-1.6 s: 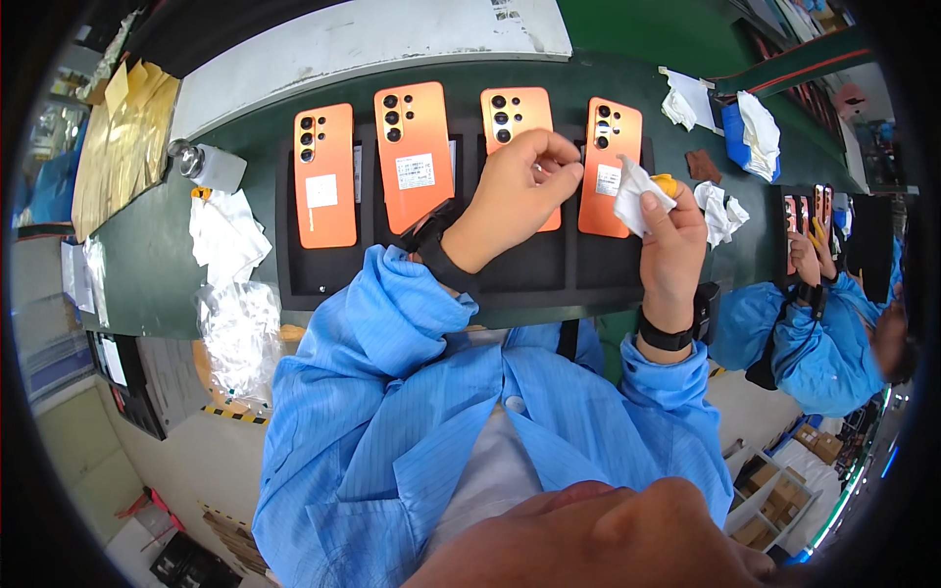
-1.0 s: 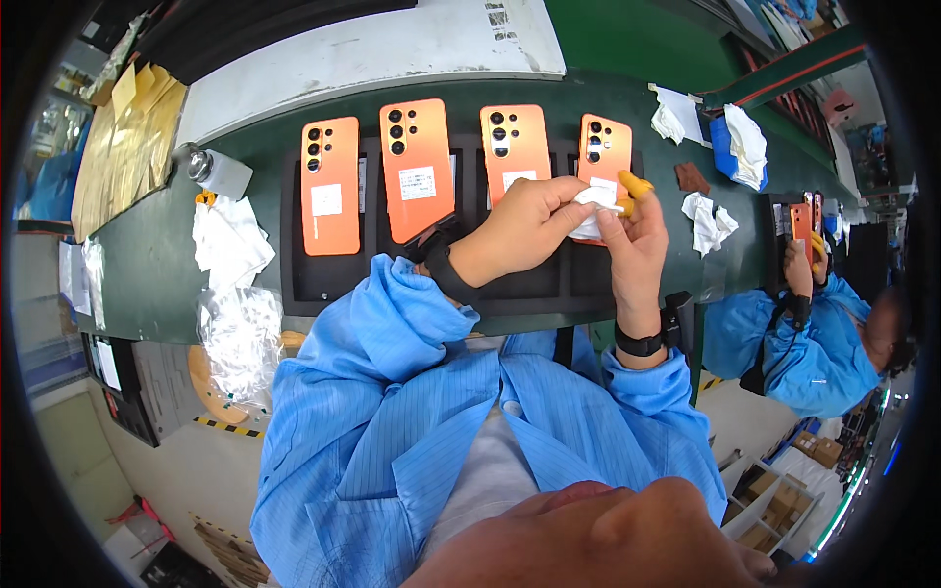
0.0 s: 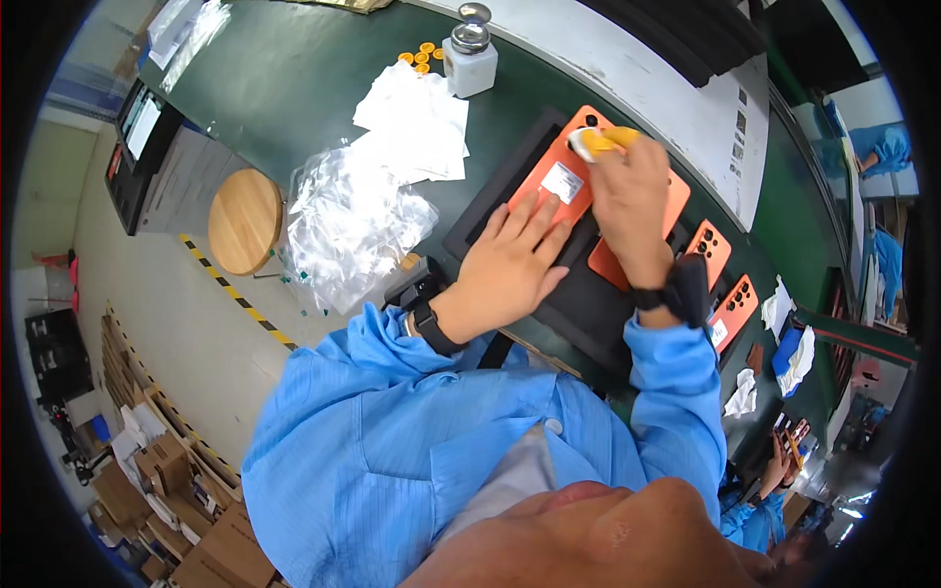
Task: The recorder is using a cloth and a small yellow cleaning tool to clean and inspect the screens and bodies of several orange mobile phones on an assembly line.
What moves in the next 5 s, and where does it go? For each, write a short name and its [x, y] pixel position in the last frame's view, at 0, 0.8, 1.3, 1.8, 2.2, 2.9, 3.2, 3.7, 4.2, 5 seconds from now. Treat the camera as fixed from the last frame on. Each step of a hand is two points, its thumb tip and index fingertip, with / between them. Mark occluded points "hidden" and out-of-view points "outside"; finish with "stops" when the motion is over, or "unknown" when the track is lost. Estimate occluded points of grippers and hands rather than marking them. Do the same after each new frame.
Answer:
white wiping cloth: [582, 143] [579, 152] [585, 142] [591, 122] [595, 136] [588, 156] [680, 196] [644, 212] [644, 185] [637, 191]
left hand: [559, 270]/[567, 223] [553, 290]/[564, 230] [552, 290]/[564, 232] [551, 287]/[564, 227] [551, 282]/[562, 227] [550, 277]/[562, 224] [562, 296]/[577, 247] [584, 328]/[603, 286] [580, 326]/[601, 284] unknown
right hand: [610, 175]/[608, 160] [604, 173]/[590, 153] [611, 155]/[597, 136] [609, 149]/[595, 133] [609, 162]/[600, 142] [604, 175]/[599, 160] [684, 215]/[679, 206] [662, 227]/[652, 212] [659, 207]/[647, 190] [657, 209]/[647, 201]

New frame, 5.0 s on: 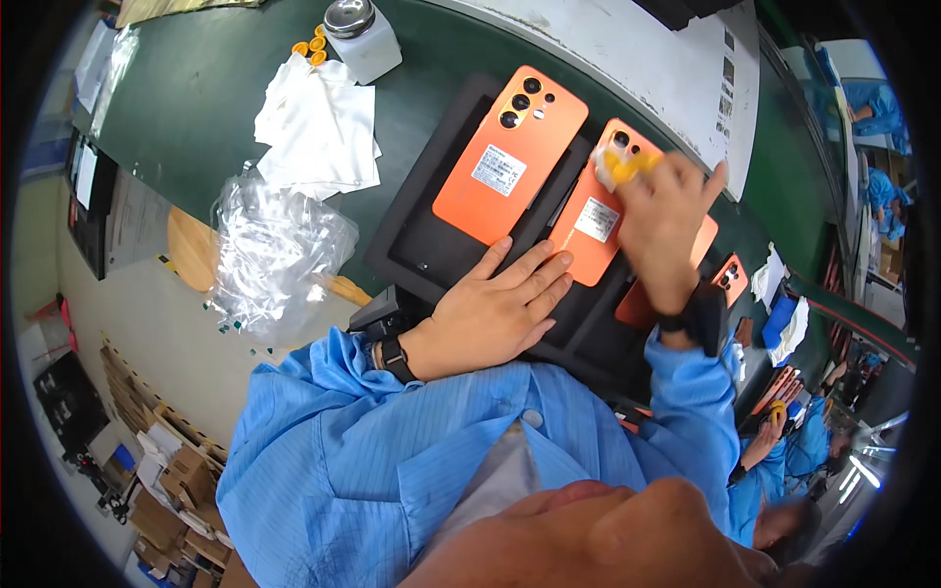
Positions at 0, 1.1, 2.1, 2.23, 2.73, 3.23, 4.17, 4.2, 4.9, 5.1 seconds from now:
white wiping cloth: [606, 166] [611, 184] [724, 222] [702, 237] [670, 230] [662, 223] [674, 243] [666, 252] [679, 230] [698, 207]
right hand: [632, 188]/[619, 178] [629, 200]/[624, 180] [725, 246]/[724, 227] [714, 264]/[714, 248] [687, 249]/[682, 243] [682, 248]/[673, 229] [688, 266]/[682, 248] [683, 271]/[676, 252] [684, 258]/[682, 248] [701, 248]/[699, 233]

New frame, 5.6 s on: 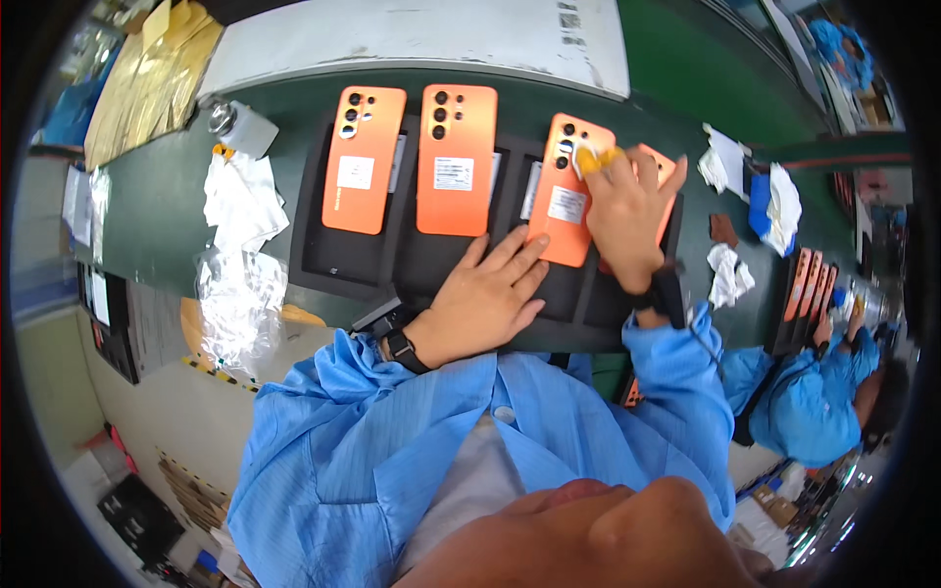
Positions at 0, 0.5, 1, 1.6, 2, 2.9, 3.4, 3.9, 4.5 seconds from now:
white wiping cloth: [584, 154] [634, 181] [632, 206] [653, 191] [646, 156] [661, 154] [650, 199] [681, 177] hidden
left hand: [534, 305]/[540, 267] [580, 338]/[603, 294] [595, 335]/[601, 282] [596, 337]/[603, 286] [595, 334]/[602, 284] [595, 331]/[601, 283] stops
right hand: [601, 180]/[596, 168] [662, 199]/[655, 190] [651, 224]/[643, 214] [671, 210]/[665, 202] [660, 182]/[655, 170] [665, 184]/[660, 170] [661, 216]/[656, 203] [688, 200]/[686, 192] [725, 173]/[739, 162]

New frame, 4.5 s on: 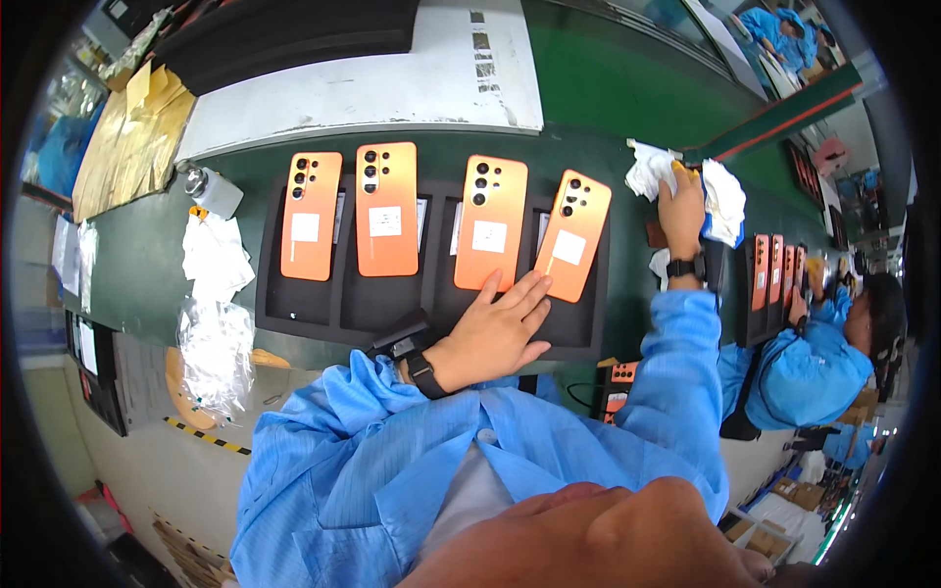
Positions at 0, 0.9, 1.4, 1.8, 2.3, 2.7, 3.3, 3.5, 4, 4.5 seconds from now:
white polishing cloth: [650, 173] [575, 244] [398, 290] [356, 277] [310, 290] [313, 176] [326, 174] [320, 147] [334, 165] [400, 173]
left hand: [542, 349]/[545, 305] [536, 298]/[534, 268] [396, 268]/[406, 269] [341, 288]/[351, 266] [325, 295]/[324, 259] [369, 303]/[352, 264] unknown
right hand: [661, 182]/[674, 169] [600, 232]/[575, 214] [413, 315]/[406, 268] [366, 278]/[358, 256] [335, 301]/[324, 288] [336, 192]/[329, 183] [350, 182]/[335, 172] [346, 159]/[332, 150] [359, 186]/[347, 172] [425, 189]/[406, 176]

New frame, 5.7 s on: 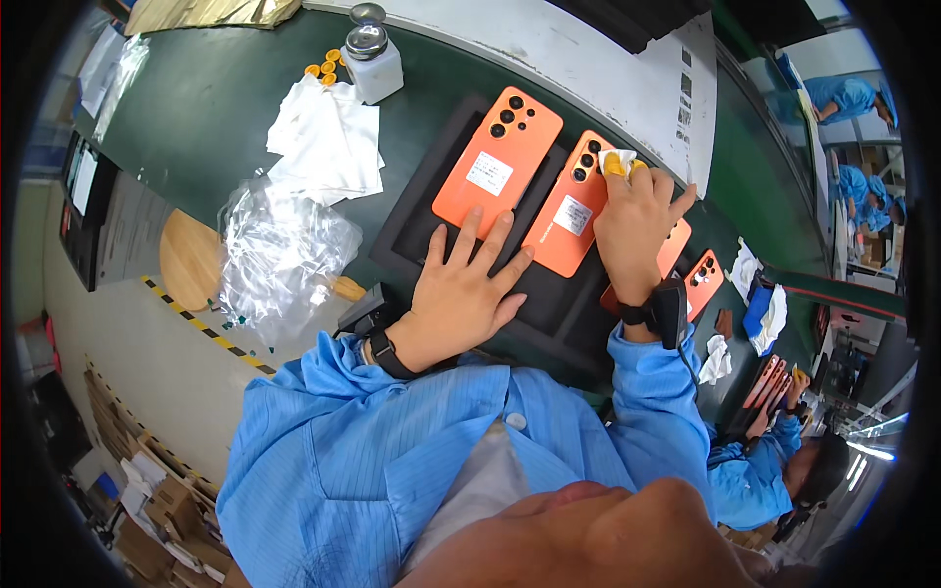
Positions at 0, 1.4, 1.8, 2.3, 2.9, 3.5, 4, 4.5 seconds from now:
white polishing cloth: [616, 162] [674, 216] [666, 232] [668, 246] [685, 219] [666, 252] [723, 317] [705, 282]
left hand: [515, 300]/[530, 253] [580, 361]/[594, 311] [578, 352]/[591, 308] [579, 347]/[593, 305] [590, 339]/[600, 299] [588, 336]/[601, 296] [605, 370]/[634, 333] [616, 382]/[644, 340]
right hand: [623, 191]/[615, 166] [656, 232]/[654, 214] [645, 248]/[645, 234] [651, 253]/[649, 241] [677, 227]/[676, 209] [664, 259]/[662, 238] [701, 314]/[706, 303] [679, 288]/[681, 272]

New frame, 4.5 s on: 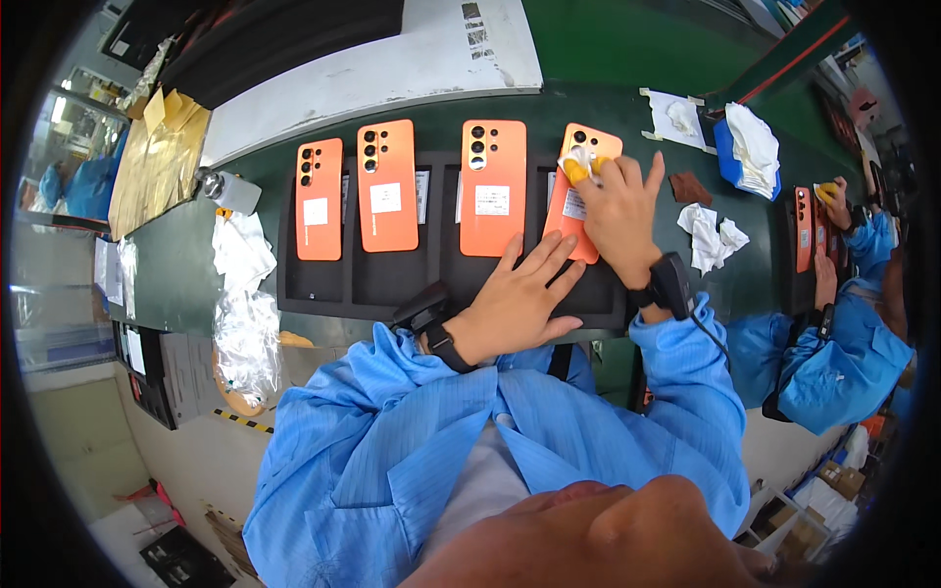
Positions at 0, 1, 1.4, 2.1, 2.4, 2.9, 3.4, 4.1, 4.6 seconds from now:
white polishing cloth: [576, 160] [602, 155] [638, 151] [674, 124] stops
black foam tray: [438, 245] [438, 245] [438, 245] [438, 245] [438, 245] [446, 240] [457, 242] [415, 124] [498, 51]
orange phone: [319, 200] [319, 200] [319, 200] [319, 200] [319, 200] [323, 201] [327, 216] [325, 157] [413, 70]
orange phone: [388, 187] [388, 187] [388, 187] [388, 187] [388, 187] [392, 188] [399, 198] [382, 110] [477, 36]
orange phone: [493, 190] [493, 190] [493, 190] [493, 190] [493, 190] [501, 188] [508, 190] [458, 76] [544, 20]
orange phone: [581, 194] [581, 194] [581, 194] [581, 194] [581, 194] [578, 200] [584, 191] [507, 41] [591, 5]
right hand: [588, 187]/[578, 170] [608, 180]/[602, 163] [642, 177]/[636, 160] [671, 165]/[679, 156] [621, 241]/[634, 235] [621, 249]/[638, 245] [639, 243]/[651, 244] [522, 75]/[543, 53] [480, 149]/[485, 134]

